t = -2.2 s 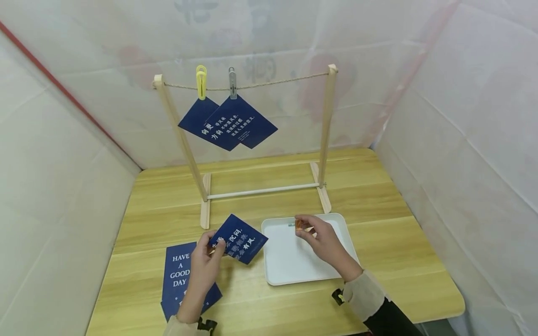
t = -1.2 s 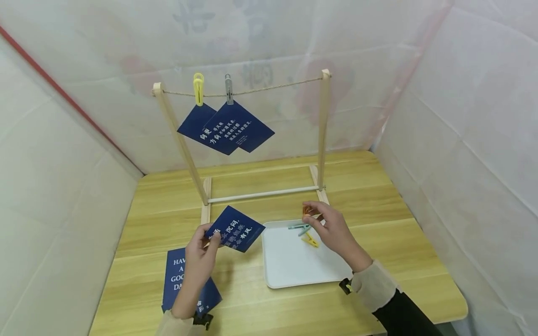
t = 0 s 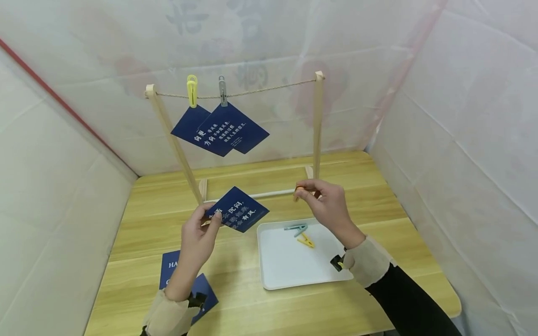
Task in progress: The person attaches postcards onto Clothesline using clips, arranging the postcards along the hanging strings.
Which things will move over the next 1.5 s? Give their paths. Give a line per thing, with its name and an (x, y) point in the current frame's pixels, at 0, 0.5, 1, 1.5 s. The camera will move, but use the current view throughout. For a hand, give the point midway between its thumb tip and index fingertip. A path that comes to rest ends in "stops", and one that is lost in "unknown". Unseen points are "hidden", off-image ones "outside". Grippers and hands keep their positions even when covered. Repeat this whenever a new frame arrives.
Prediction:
navy postcard with large Chinese text: (238, 209) (239, 199) (239, 183) (243, 163)
orange clip: (298, 193) (295, 178) (291, 161) (285, 149)
left hand: (221, 212) (222, 202) (221, 185) (225, 162)
right hand: (300, 190) (295, 178) (294, 159) (288, 144)

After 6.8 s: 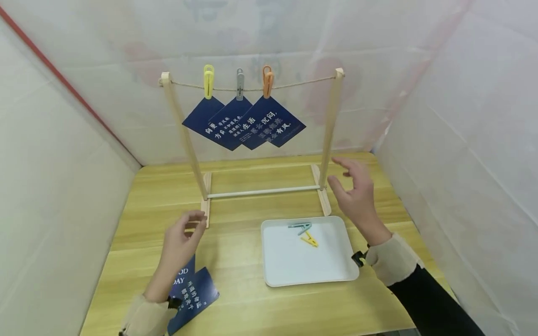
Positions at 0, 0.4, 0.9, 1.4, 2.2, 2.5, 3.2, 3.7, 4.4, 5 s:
navy postcard with three-line Chinese quote: (191, 299) (191, 299) (191, 299) (191, 299) (195, 291) (199, 298) (211, 279) (220, 263) (234, 247) (237, 241)
golden yellow clip: (309, 240) (309, 240) (311, 244) (302, 252) (299, 257) (299, 257) (298, 258) (298, 259) (299, 256) (304, 241)
left hand: (205, 219) (207, 248) (211, 269) (211, 277) (206, 283) (209, 281) (214, 257) (207, 248) (212, 245) (219, 241)
right hand: (336, 169) (314, 222) (308, 245) (299, 258) (298, 264) (298, 264) (297, 263) (297, 263) (299, 262) (303, 245)

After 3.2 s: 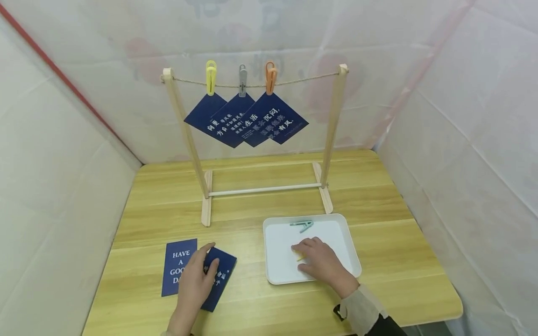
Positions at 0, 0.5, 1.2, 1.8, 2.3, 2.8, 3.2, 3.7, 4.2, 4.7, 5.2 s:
navy postcard with three-line Chinese quote: (215, 277) (224, 261) (238, 245) (242, 239) (246, 232) (256, 221) (262, 212) (269, 196) (281, 182) (288, 168) (291, 155)
golden yellow clip: (300, 255) (300, 256) (302, 253) (306, 238) (310, 225) (312, 214) (315, 200) (314, 183) (322, 161) (326, 132) (325, 113)
left hand: (217, 254) (210, 246) (215, 242) (222, 239) (224, 232) (232, 225) (235, 214) (241, 197) (250, 183) (258, 168) (260, 154)
right hand: (299, 261) (299, 260) (301, 259) (305, 242) (310, 228) (313, 213) (316, 202) (314, 184) (320, 161) (324, 130) (323, 108)

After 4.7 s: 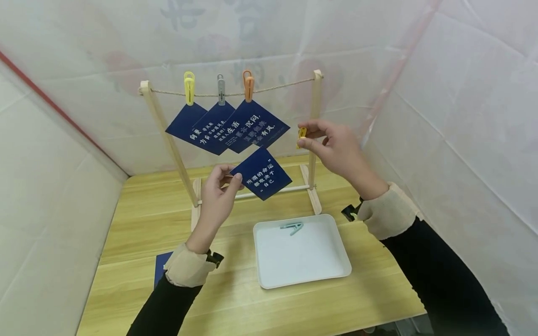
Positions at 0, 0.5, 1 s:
navy postcard with three-line Chinese quote: (261, 173) (264, 160) (270, 146)
golden yellow clip: (301, 136) (298, 117) (294, 104)
left hand: (240, 173) (241, 160) (247, 145)
right hand: (302, 134) (299, 112) (295, 95)

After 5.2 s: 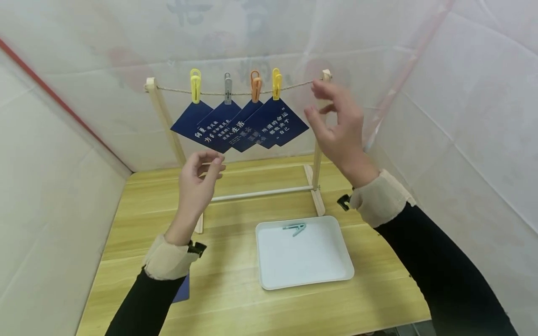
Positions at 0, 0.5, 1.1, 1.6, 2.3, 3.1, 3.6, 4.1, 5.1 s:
navy HAVE A GOOD DAY postcard: (181, 287) (181, 287) (181, 287) (177, 273) (208, 280) (207, 255) (216, 243) (224, 239) (244, 220)
mint green clip: (296, 228) (296, 228) (296, 228) (294, 227) (286, 253) (284, 253) (288, 256) (285, 259) (304, 221)
left hand: (220, 157) (183, 218) (184, 255) (188, 265) (211, 266) (207, 246) (211, 238) (215, 234) (234, 226)
right hand: (314, 92) (313, 175) (303, 231) (300, 245) (292, 256) (290, 260) (290, 264) (286, 267) (305, 223)

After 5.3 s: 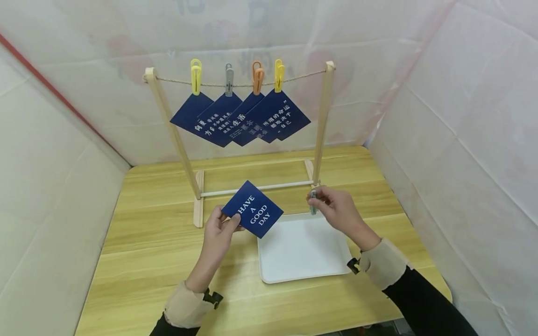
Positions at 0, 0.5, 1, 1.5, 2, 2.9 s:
navy HAVE A GOOD DAY postcard: (252, 209) (267, 192) (273, 173) (285, 156) (293, 143) (299, 128)
mint green clip: (314, 201) (324, 167) (324, 135) (320, 109) (321, 76) (317, 59)
left hand: (238, 215) (252, 196) (258, 175) (269, 157) (277, 142) (283, 129)
right hand: (313, 201) (324, 168) (323, 136) (319, 105) (319, 69) (314, 47)

